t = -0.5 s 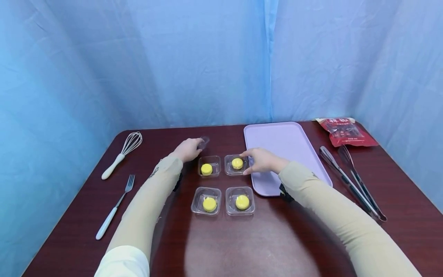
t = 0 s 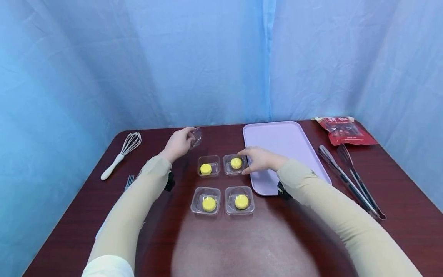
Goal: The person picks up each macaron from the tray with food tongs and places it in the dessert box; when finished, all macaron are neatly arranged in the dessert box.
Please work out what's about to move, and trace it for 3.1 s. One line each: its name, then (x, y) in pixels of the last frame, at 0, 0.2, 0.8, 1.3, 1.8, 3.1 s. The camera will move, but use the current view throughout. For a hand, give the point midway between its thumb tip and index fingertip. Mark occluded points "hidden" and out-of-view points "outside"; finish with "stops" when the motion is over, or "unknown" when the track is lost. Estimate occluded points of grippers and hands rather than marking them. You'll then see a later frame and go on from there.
clear plastic box lid: (195, 137) (195, 135) (206, 139) (211, 146) (209, 158) (209, 165)
left hand: (199, 133) (197, 129) (201, 133) (208, 141) (206, 158) (209, 164)
right hand: (243, 162) (242, 157) (229, 145) (221, 148) (218, 159) (218, 165)

